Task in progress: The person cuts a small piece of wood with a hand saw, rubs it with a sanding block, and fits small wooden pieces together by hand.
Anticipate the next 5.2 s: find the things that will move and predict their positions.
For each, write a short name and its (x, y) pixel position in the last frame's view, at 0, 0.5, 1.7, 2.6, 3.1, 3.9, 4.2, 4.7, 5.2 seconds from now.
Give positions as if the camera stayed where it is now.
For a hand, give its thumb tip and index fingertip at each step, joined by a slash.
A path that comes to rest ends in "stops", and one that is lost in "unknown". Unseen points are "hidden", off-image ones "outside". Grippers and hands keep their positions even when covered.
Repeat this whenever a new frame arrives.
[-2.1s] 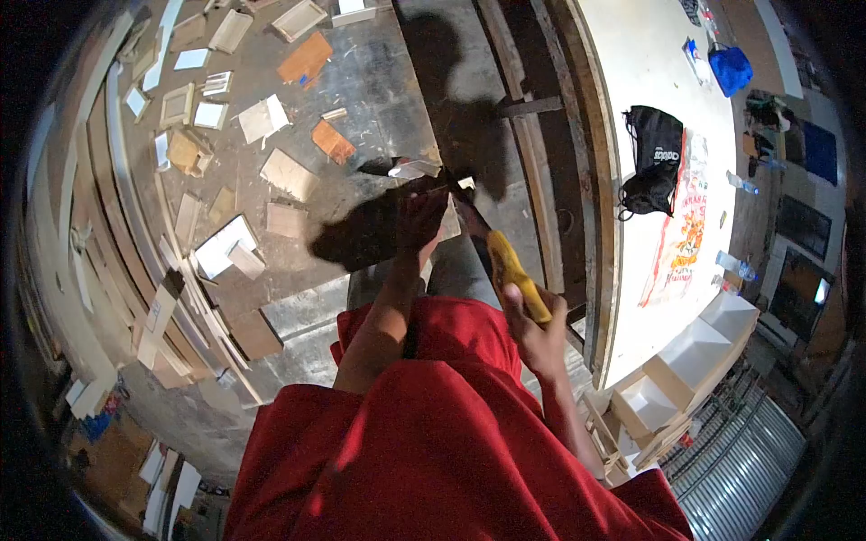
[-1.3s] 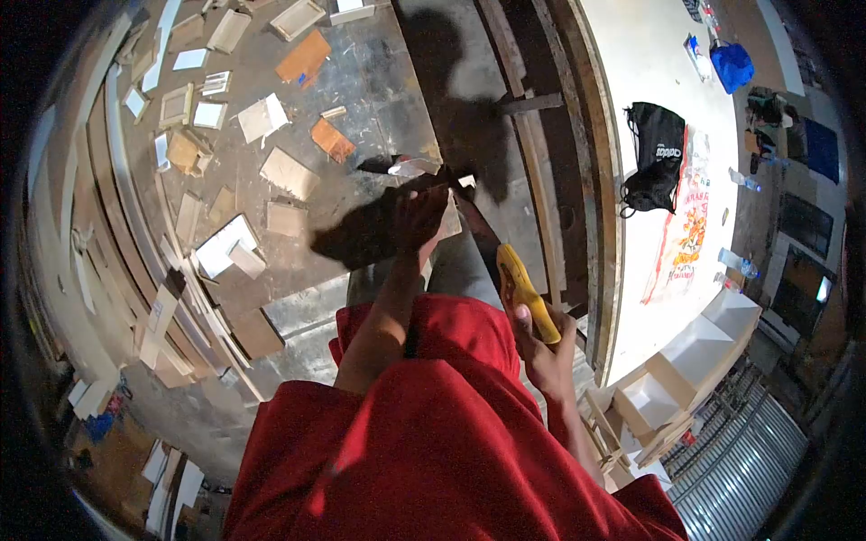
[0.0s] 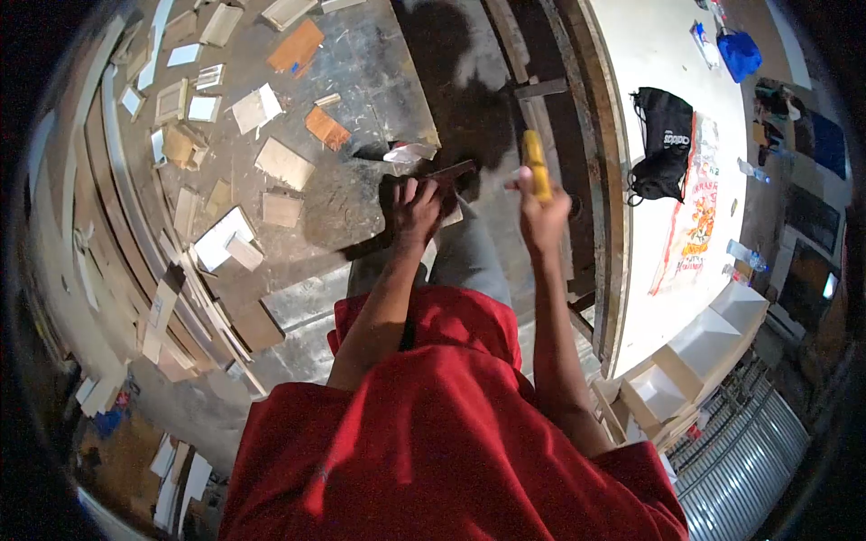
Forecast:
hand saw with yellow handle: (532, 149) (468, 147) (466, 152) (521, 192) (471, 207) (454, 189) (452, 190) (460, 216) (470, 229)
short wooden strip: (440, 174) (439, 174) (446, 173) (443, 178) (426, 183) (420, 177) stops
right hand: (524, 172)/(520, 185) (468, 162)/(468, 168) (470, 159)/(470, 173) (542, 233)/(535, 249) (484, 247)/(484, 251) (470, 220)/(477, 243) (469, 216)/(473, 238) (482, 246)/(489, 266) (481, 266)/(497, 272)

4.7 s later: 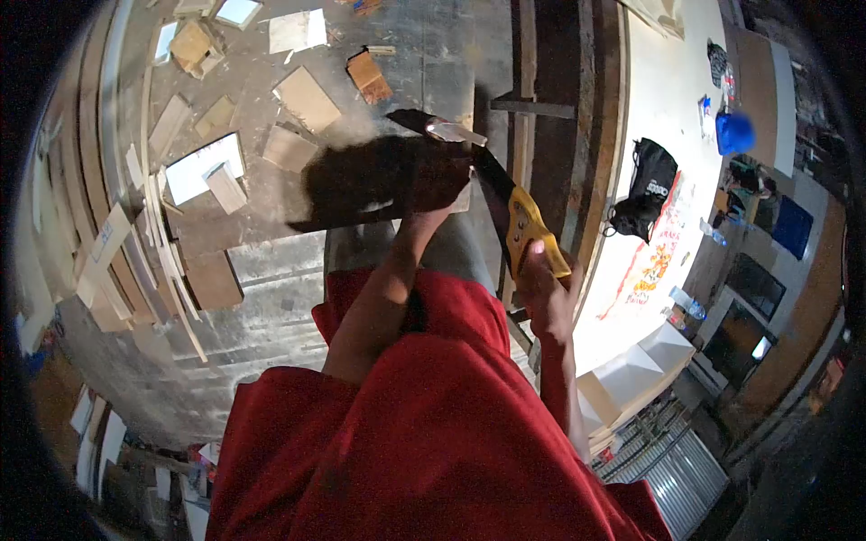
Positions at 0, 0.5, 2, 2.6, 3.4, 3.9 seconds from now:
hand saw with yellow handle: (518, 208) (528, 224) (527, 224) (527, 218) (536, 231) (545, 258)
left hand: (448, 180)/(456, 169) (453, 176)/(465, 166) (461, 181)/(471, 167) (467, 181)/(475, 165) (457, 189)/(472, 173) (452, 186)/(471, 168)
right hand: (541, 242)/(529, 262) (544, 260)/(535, 270) (543, 263)/(545, 270) (535, 257)/(527, 275) (544, 275)/(535, 292) (548, 302)/(539, 305)

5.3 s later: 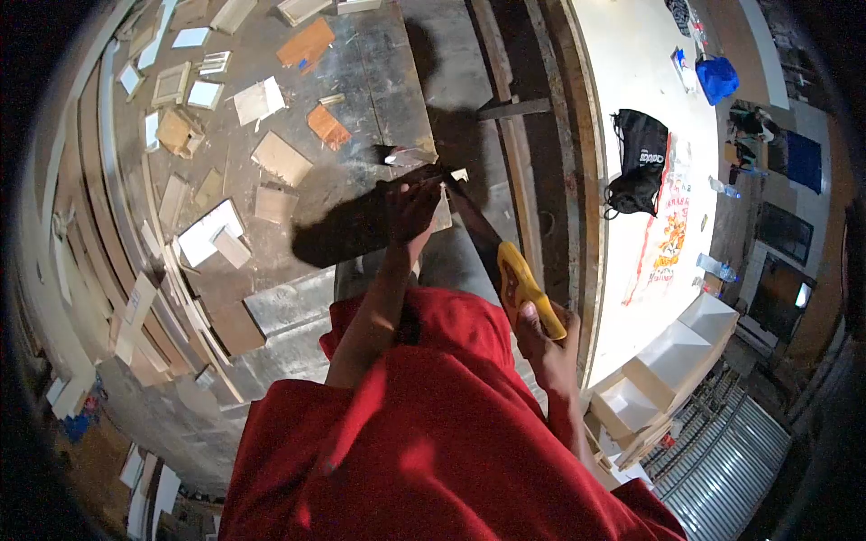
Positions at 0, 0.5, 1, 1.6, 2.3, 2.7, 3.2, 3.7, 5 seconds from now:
hand saw with yellow handle: (507, 260) (505, 263) (502, 254) (500, 257) (508, 259) (518, 267) (513, 260) (496, 245) (499, 231)
left hand: (429, 203)/(440, 185) (434, 214)/(440, 190) (432, 216)/(440, 185) (431, 208)/(442, 187) (424, 210)/(437, 191) (425, 206)/(435, 188) (404, 197)/(422, 181) (430, 211)/(431, 190) (434, 199)/(441, 188)
right hand: (511, 303)/(516, 305) (524, 314)/(531, 310) (519, 307)/(515, 314) (519, 304)/(527, 305) (524, 307)/(530, 308) (528, 310)/(521, 320) (525, 310)/(517, 314) (506, 293)/(509, 301) (508, 276)/(507, 297)

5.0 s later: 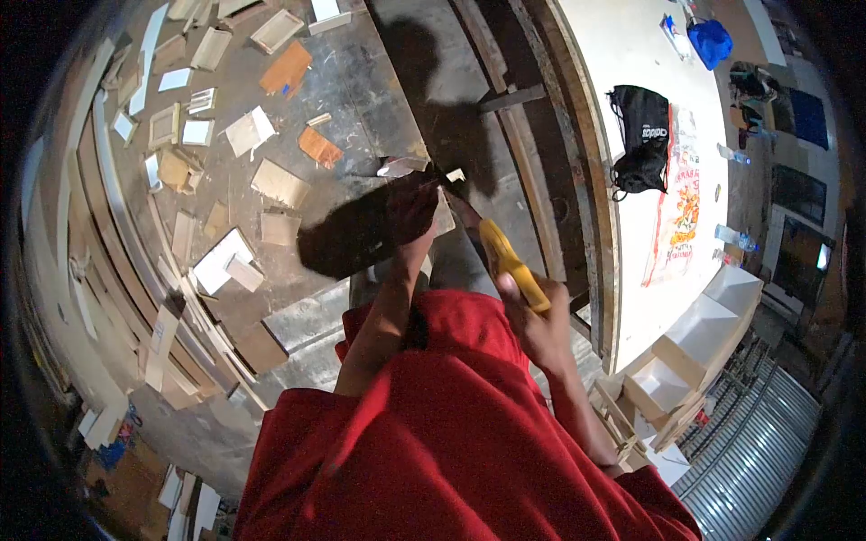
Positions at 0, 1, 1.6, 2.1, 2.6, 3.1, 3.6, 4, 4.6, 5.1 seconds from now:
hand saw with yellow handle: (489, 235) (450, 159) (451, 162) (488, 147) (482, 167) (479, 185) (480, 209) (501, 232) (524, 232) (493, 219)
short wooden strip: (424, 180) (426, 189) (424, 191) (410, 192) (398, 197) stops
small thin wood piece: hidden (446, 177) (465, 184) (481, 190) (485, 213) (479, 249) (470, 259) (475, 267) (486, 262) (445, 205)
left hand: (432, 205)/(437, 193) (431, 203)/(436, 188) (432, 200)/(437, 190) (417, 205)/(421, 190) (482, 214)/(480, 221) (461, 243)/(479, 246) (458, 276)/(456, 266) (480, 277)/(478, 266) (485, 262)/(479, 256) (437, 208)/(445, 195)
right hand: (499, 280)/(504, 300) (457, 168)/(457, 180) (460, 159)/(458, 169) (492, 178)/(499, 186) (489, 211)/(496, 213) (485, 234)/(489, 238) (483, 257)/(487, 259) (496, 273)/(490, 281) (521, 276)/(511, 278) (497, 268)/(498, 281)

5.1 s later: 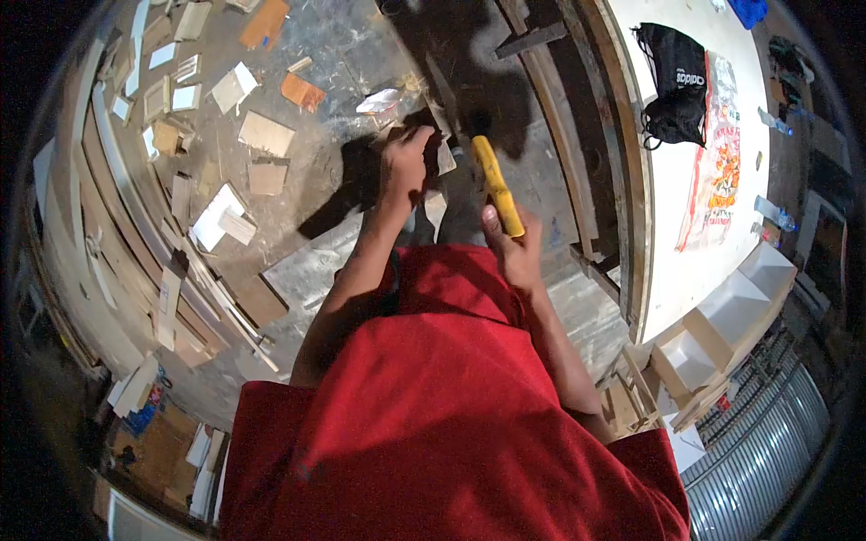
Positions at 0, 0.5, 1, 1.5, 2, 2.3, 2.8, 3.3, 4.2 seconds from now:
hand saw with yellow handle: (480, 149) (463, 145) (466, 131) (465, 128) (502, 140) (513, 136) (505, 110) (498, 126) (496, 170)
small thin wood piece: (433, 138) hidden hidden hidden (427, 139) (437, 134) (472, 187) (459, 220) (457, 257)
left hand: (424, 142)/(432, 127) (429, 141)/(432, 126) (447, 140)/(444, 136) (445, 144)/(449, 138) (423, 136)/(420, 134) (435, 137)/(434, 137) (452, 190)/(462, 174) (436, 232)/(451, 229) (452, 270)/(446, 251)
right hand: (485, 207)/(489, 225) (465, 204)/(474, 217) (468, 180)/(477, 200) (468, 172)/(473, 187) (508, 170)/(511, 193) (519, 182)/(518, 205) (502, 172)/(502, 176) (491, 224)/(491, 215) (491, 267)/(496, 254)

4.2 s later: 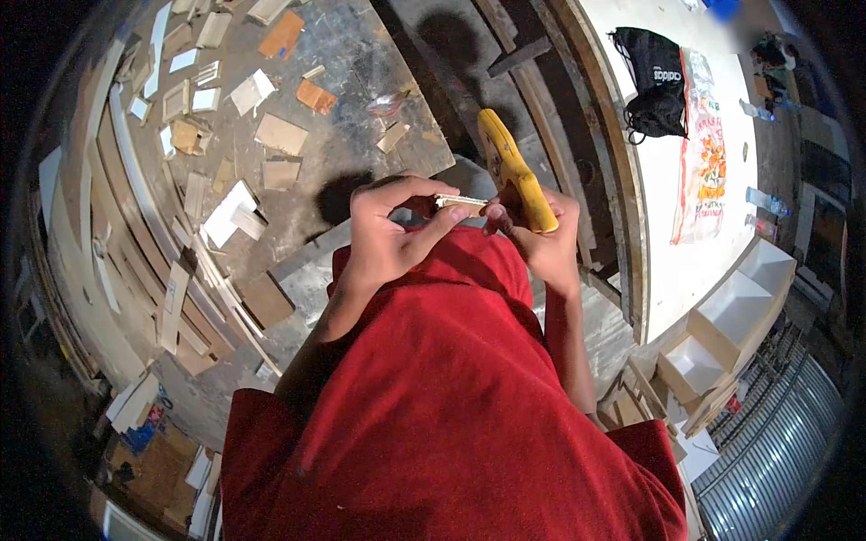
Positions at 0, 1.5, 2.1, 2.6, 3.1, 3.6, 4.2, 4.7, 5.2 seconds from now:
hand saw with yellow handle: (490, 131) (489, 139) (474, 145) (461, 139) (448, 123) (458, 124) (449, 120) (454, 124) (442, 114)
small thin wood piece: (461, 203) (434, 137) (435, 139) (429, 135) (434, 135) (432, 133) (430, 133) (431, 134) (429, 127)
left hand: (458, 209)/(452, 192) (428, 144)/(434, 129) (424, 143)/(428, 137) (431, 148)/(426, 145) (432, 152)/(442, 135) (430, 153)/(439, 135) (432, 158)/(437, 139) (431, 151)/(438, 132) (426, 142)/(433, 123)
right hand: (492, 216)/(496, 205) (493, 181)/(498, 200) (479, 190)/(484, 209) (468, 183)/(470, 198) (456, 155)/(468, 178) (472, 154)/(476, 176) (464, 148)/(467, 169) (466, 152)/(469, 173) (454, 142)/(463, 164)

